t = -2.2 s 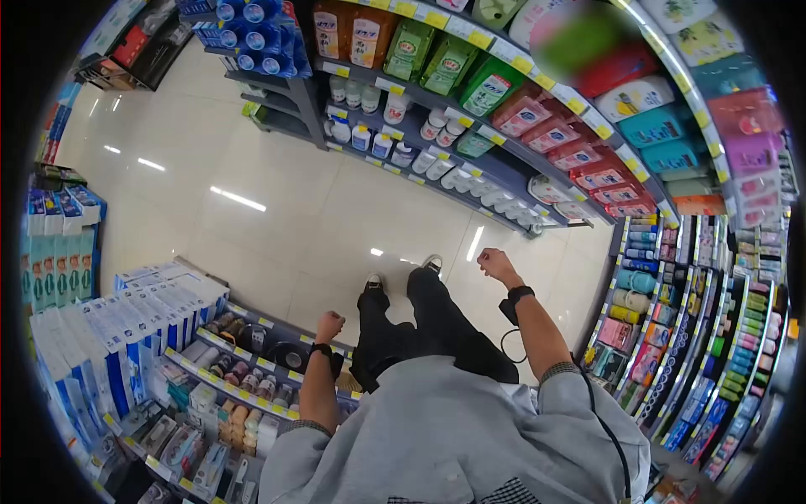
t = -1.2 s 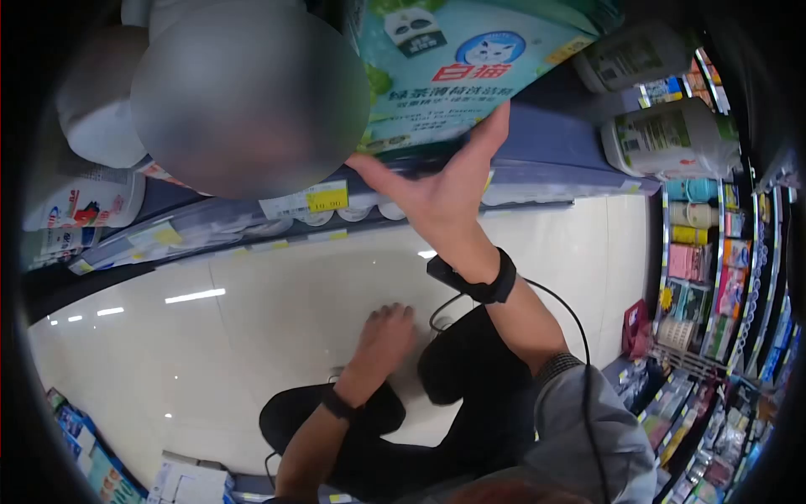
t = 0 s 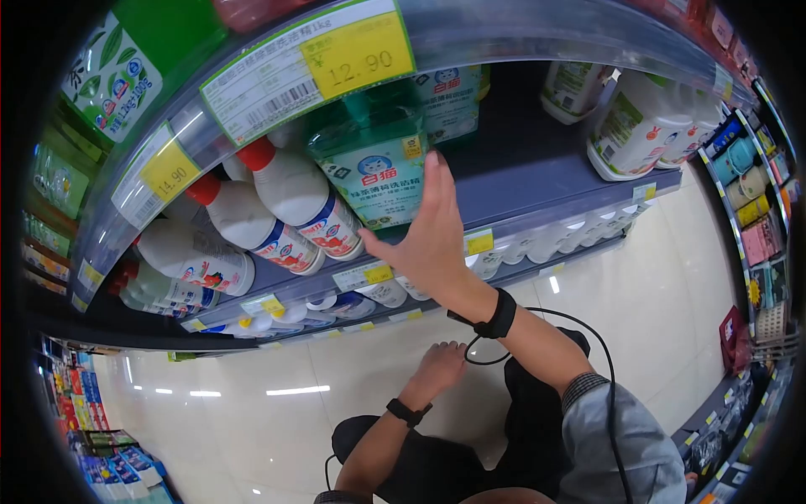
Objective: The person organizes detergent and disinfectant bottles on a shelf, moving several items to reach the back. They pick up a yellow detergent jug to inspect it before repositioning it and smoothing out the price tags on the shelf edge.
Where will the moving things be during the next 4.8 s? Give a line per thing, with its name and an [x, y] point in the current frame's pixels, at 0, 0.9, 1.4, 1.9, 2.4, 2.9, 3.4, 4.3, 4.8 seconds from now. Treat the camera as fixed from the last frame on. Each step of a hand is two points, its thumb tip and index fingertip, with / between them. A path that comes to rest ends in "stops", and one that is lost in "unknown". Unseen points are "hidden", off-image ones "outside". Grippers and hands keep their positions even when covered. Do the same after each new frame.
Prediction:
white jug with green label: [576, 89] [576, 89] [576, 89] [576, 89] [568, 95] [564, 100] [566, 93] [584, 70] [565, 79]
left hand: [464, 363]/[458, 355] [460, 356]/[453, 347] [448, 355]/[441, 346] stops
right hand: [372, 233]/[437, 155] [514, 35]/[520, 17] [511, 12]/outside [526, 8]/outside [524, 16]/outside [503, 19]/outside [518, 12]/outside [516, 33]/[522, 16] [448, 189]/[448, 193]

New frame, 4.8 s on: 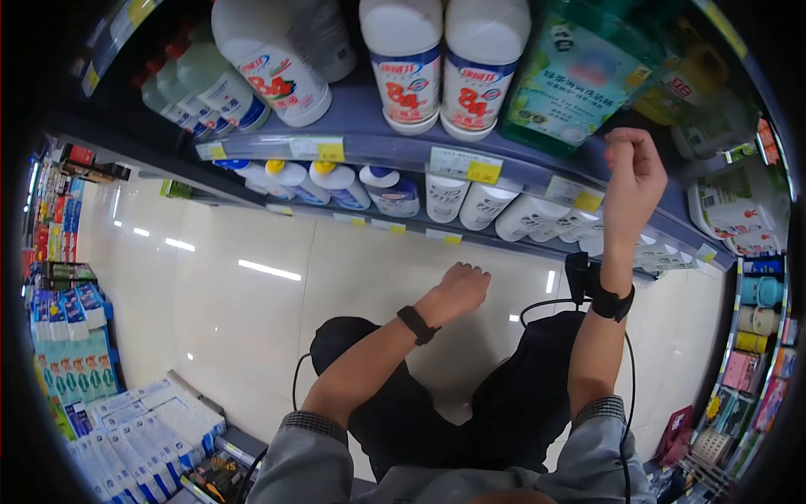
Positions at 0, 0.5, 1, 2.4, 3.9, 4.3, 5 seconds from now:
right hand: [617, 136]/[611, 138] [572, 120]/[623, 109] [571, 124]/[603, 110] [594, 126]/[617, 116] [709, 182]/[685, 144] [709, 194]/[693, 168] [596, 189]/[598, 187]

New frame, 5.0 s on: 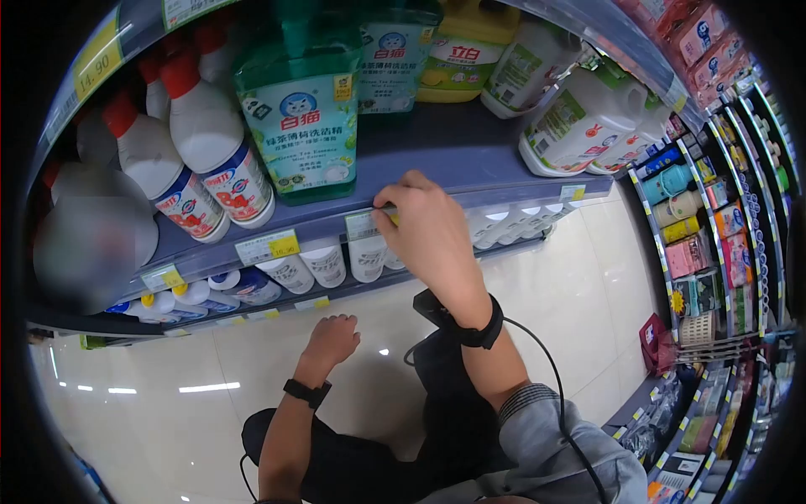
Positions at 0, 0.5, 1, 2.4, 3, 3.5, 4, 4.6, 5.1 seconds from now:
yellow detergent jug: [465, 52] [465, 52] [465, 52] [465, 52] [462, 57] [469, 61] [484, 82] [486, 93] [493, 102]
white and yellow price tag: [370, 223] [369, 225] [367, 228] [484, 204] stops
left hand: [357, 336]/[350, 328] [356, 335]/[349, 327] [355, 337]/[348, 328] [353, 339]/[347, 329] [354, 340]/[346, 330] [351, 339]/[343, 332] [345, 337]/[338, 329] stops
right hand: [384, 210]/[388, 207] [377, 217]/[385, 212] [365, 223]/[382, 217] [492, 198]/[490, 193] [486, 37]/[500, 20] [482, 7]/outside [505, 15]/outside [521, 45]/[525, 22] [546, 52]/[544, 33]

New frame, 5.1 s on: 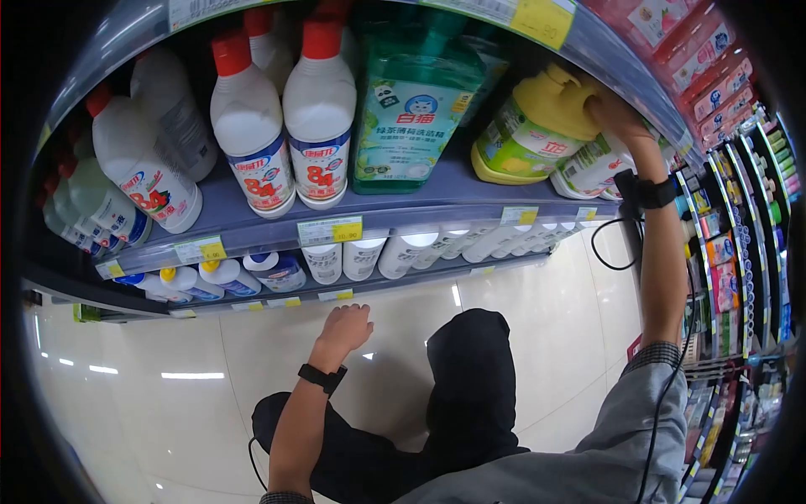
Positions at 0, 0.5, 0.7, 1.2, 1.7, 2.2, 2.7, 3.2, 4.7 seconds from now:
green dish soap pump bottle: [486, 78] [486, 78] [486, 78] [486, 78] [483, 94] [484, 104] [489, 122] stops
yellow detergent jug: [536, 130] [549, 138] [548, 138] [539, 155] stops
right hand: [587, 95]/[586, 78] [601, 104]/[599, 92] [602, 119]/[599, 108] [524, 47]/[543, 20] [495, 50]/[509, 18] [514, 79]/[528, 48] [526, 105]/[535, 60] [535, 103]/[545, 54] unknown

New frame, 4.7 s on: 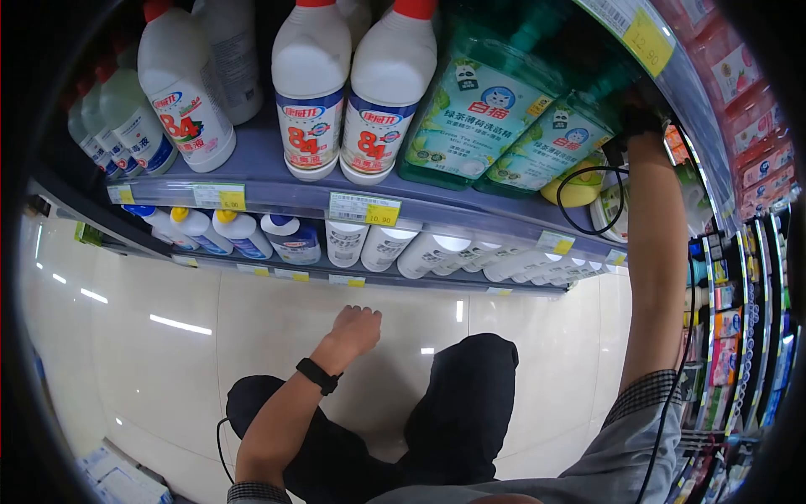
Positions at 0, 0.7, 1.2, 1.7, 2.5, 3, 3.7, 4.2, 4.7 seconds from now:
yellow detergent jug: [578, 184] [578, 184] [578, 184] [578, 184] [578, 184] [578, 184] [624, 202] [562, 329] [478, 326]
left hand: [375, 332]/[370, 324] [376, 329]/[375, 324] [386, 332]/[378, 324] [388, 329]/[380, 320] [382, 329]/[375, 321] [386, 329]/[378, 320] [378, 324]/[376, 318] [436, 320]/[445, 318] [411, 300]/[446, 312]

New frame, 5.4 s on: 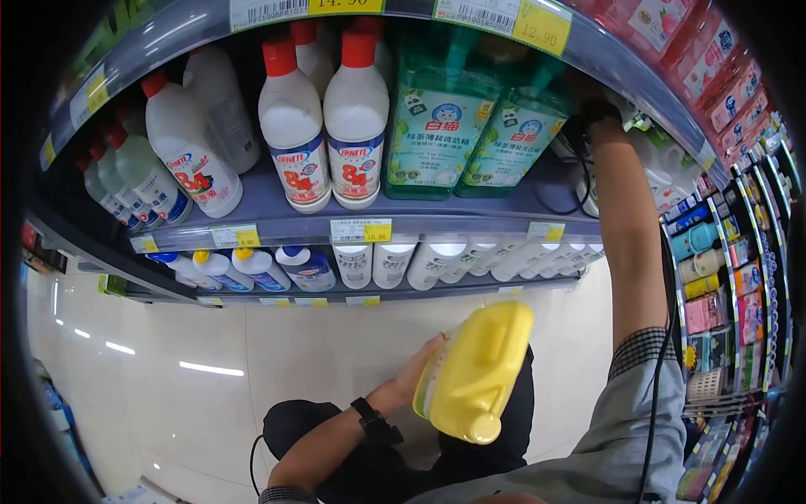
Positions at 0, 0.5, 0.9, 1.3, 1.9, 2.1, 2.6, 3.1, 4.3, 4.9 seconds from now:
yellow detergent jug: [476, 372] [496, 416] [497, 414] [497, 415] [492, 417] [493, 416] [491, 418] hidden [492, 405] [433, 449]
white jug with green label: [587, 128] [587, 128] [587, 128] [597, 134] [600, 138] [598, 137] [597, 142] [593, 139] [594, 150] [594, 150]
left hand: [441, 335]/[473, 340] [477, 358]/[492, 362] [480, 362]/[488, 358] stops
right hand: [563, 53]/[562, 51] [571, 59]/[569, 56] [617, 69]/[613, 64] [637, 87]/[632, 80] [637, 85]/[632, 77] [635, 84]/[631, 75] [624, 79]/[620, 69] [632, 80]/[628, 68] [594, 97]/[597, 79] [497, 488]/[481, 460]

